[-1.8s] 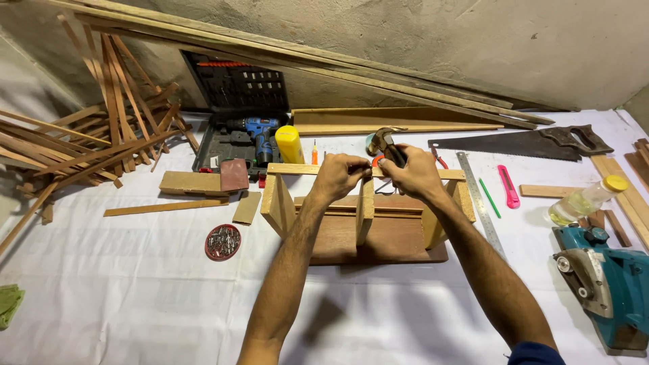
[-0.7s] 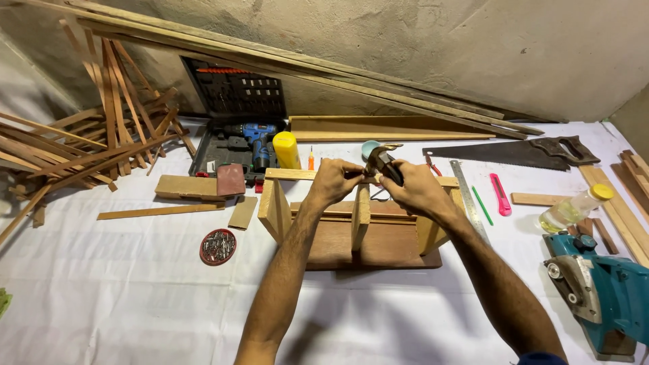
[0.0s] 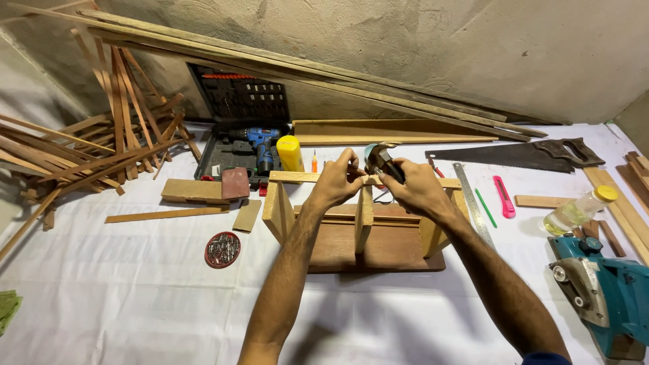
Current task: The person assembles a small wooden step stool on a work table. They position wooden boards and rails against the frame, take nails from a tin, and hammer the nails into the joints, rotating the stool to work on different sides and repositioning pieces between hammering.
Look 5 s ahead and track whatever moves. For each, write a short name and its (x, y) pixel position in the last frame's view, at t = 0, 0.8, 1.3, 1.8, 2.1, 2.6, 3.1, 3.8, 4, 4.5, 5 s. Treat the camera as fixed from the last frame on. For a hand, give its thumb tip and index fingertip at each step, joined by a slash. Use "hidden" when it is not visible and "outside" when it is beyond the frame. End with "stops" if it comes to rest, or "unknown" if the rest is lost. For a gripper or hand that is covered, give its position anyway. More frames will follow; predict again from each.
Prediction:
claw hammer with black handle: (389, 167) (398, 161) (392, 169) (389, 169) (389, 169) (388, 165) (388, 169) (430, 170) (422, 173) (420, 167) (427, 175)
wooden step stool frame: (364, 212) (364, 212) (364, 212) (364, 212) (364, 212) (364, 212) (364, 212) (369, 214) (369, 214) (364, 199) (343, 180)
left hand: (362, 176)/(354, 168) (361, 177)/(354, 172) (363, 177)/(356, 173) (363, 175)/(354, 171) (363, 176)/(355, 172) (362, 174)/(355, 171) (362, 175)/(356, 172) (390, 240)/(354, 214) (377, 234)/(358, 212) (364, 218)/(352, 204) (347, 195)/(351, 173)
right hand: (383, 177)/(386, 172) (387, 169)/(392, 174) (386, 176)/(394, 180) (384, 174)/(388, 179) (384, 173)/(389, 176) (383, 179)/(387, 172) (383, 178)/(389, 176) (417, 179)/(433, 174) (412, 183)/(428, 171) (413, 177)/(419, 167) (408, 188)/(410, 174)

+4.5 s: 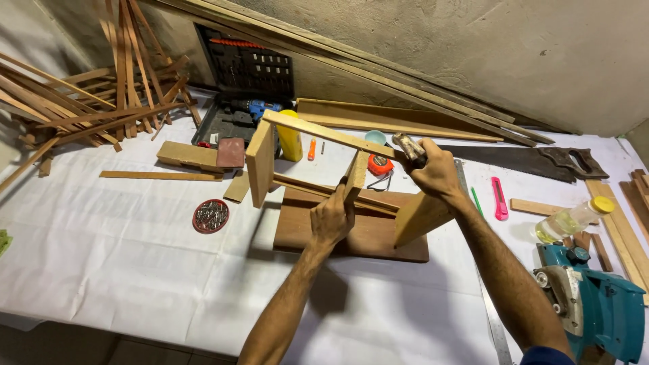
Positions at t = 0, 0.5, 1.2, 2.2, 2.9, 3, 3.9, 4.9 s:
claw hammer with black handle: (413, 153) (421, 163) (433, 196) (437, 196) (442, 145) (432, 144) (385, 153) (260, 192)
wooden step stool frame: (353, 179) (334, 159) (371, 159) (372, 169) (382, 170) (381, 180) (359, 189) (363, 194)
left hand: (351, 200)/(341, 184) (335, 174)/(341, 150) (373, 184)/(385, 168) (372, 189)/(384, 177) (376, 186)/(373, 163) (376, 192)/(369, 169) (365, 200)/(349, 181) (271, 217)/(266, 214)
right hand: (404, 162)/(412, 153) (399, 174)/(404, 161) (417, 184)/(416, 184) (419, 200)/(425, 186) (427, 148)/(441, 142) (421, 148)/(431, 142) (386, 157)/(388, 152) (266, 205)/(267, 190)

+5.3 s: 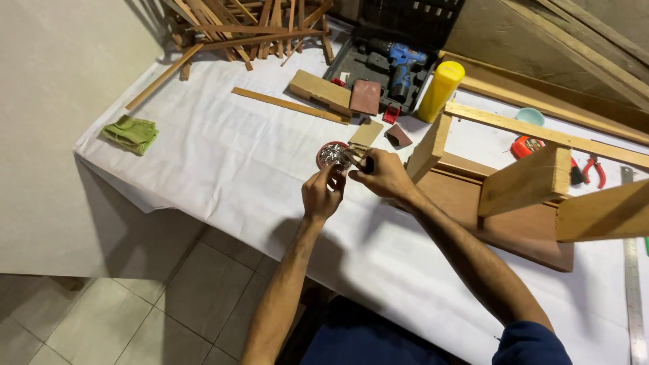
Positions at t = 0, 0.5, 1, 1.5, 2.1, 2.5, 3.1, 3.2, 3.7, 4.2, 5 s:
claw hammer with black handle: (361, 160) (314, 150) (302, 132) (303, 151) stops
thin flat wooden strip: (290, 105) (290, 105) (290, 105) (302, 109) (316, 105) (347, 112) (478, 162) (494, 170) (530, 184) (532, 182) (514, 187)
left hand: (343, 173)/(340, 167) (299, 150)/(300, 141) (298, 139)/(297, 128) (321, 123)/(320, 114) (317, 106)/(321, 92) (354, 116)/(364, 94) (522, 182)/(531, 165) (541, 192)/(548, 174) (585, 208)/(599, 194) (631, 229)/(645, 203) outside
right hand: (351, 177)/(362, 172) (315, 165)/(320, 159) (309, 144)/(307, 132) (344, 129)/(342, 113) (349, 117)/(354, 113) (394, 119)/(393, 102) (575, 203)/(578, 175) (597, 205)/(595, 184) (645, 226)/(648, 205) outside outside

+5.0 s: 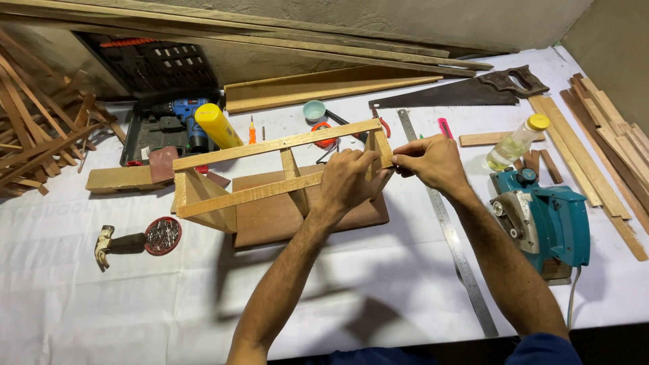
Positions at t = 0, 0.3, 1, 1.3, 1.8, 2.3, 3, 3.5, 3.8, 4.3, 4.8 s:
thin flat wooden strip: (285, 187) (284, 185) (285, 187) (286, 184) (288, 180) (289, 185) (332, 180) stops
left hand: (386, 173)/(375, 158) (387, 172)/(374, 163) (389, 171)/(372, 168) (390, 172)/(374, 162) (388, 170)/(375, 157) (367, 178)/(353, 162) (194, 205)/(179, 194) (116, 224)/(104, 215) (125, 233)/(123, 224) (158, 236)/(157, 229) (166, 237)/(164, 229)
right hand: (395, 157)/(395, 152) (394, 157)/(395, 153) (395, 160)/(396, 156) (394, 158)/(396, 154) (397, 159)/(395, 152) (371, 157)/(372, 147) (191, 196)/(190, 185) (107, 230)/(103, 219) (124, 238)/(120, 238) (174, 233)/(166, 231) (178, 230)/(175, 226)

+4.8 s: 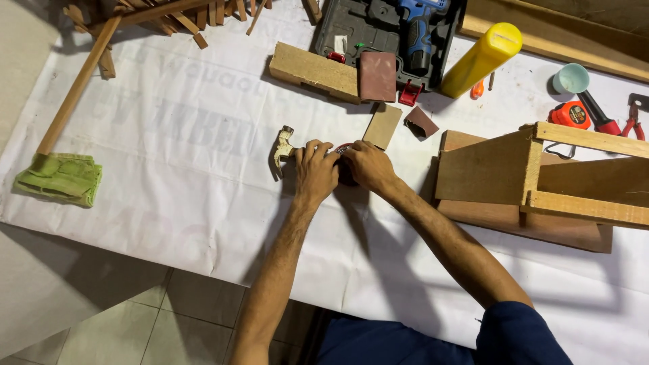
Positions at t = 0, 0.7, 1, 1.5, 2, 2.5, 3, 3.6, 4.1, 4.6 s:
claw hammer with black handle: (296, 155) (296, 155) (296, 155) (296, 156) (290, 157) (306, 139) (309, 135) (406, 163) outside outside
small metal nail: hidden (354, 151) (346, 150) hidden hidden hidden (278, 131) (374, 169) outside outside
left hand: (335, 166)/(337, 155) (341, 160)/(337, 157) (343, 160)/(342, 151) (294, 167)/(289, 168) (259, 153)/(261, 155) (275, 128)/(278, 129) (281, 124)/(280, 126) (378, 169)/(367, 172) outside/(641, 274) outside
right hand: (350, 163)/(345, 155) (356, 152)/(355, 148) (347, 153)/(348, 146) (298, 166)/(298, 148) (291, 170)/(290, 148) (300, 151)/(296, 133) (304, 143)/(299, 127) (388, 173)/(380, 173) outside outside

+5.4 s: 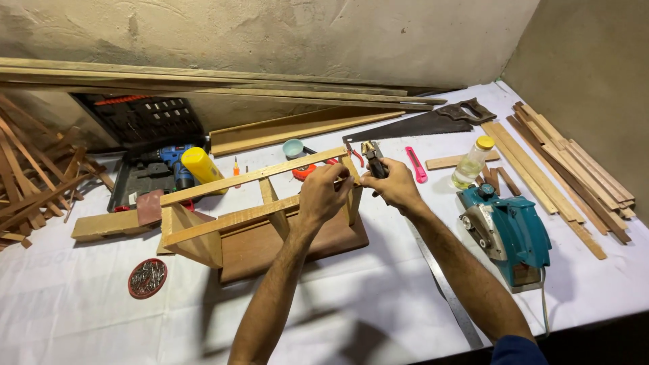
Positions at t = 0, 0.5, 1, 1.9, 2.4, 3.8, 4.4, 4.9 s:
claw hammer with black handle: (376, 165) (377, 168) (378, 169) (391, 175) (395, 192) (379, 179) (388, 177) (383, 175)
left hand: (352, 178)/(345, 176) (356, 183)/(352, 180) (360, 186)/(355, 184) stops
right hand: (359, 178)/(365, 172) (363, 182)/(367, 173) (363, 185)/(368, 174) (378, 183)/(377, 181) (388, 188)/(376, 191) (359, 192)/(364, 184) (379, 188)/(381, 178) (373, 183)/(378, 181)

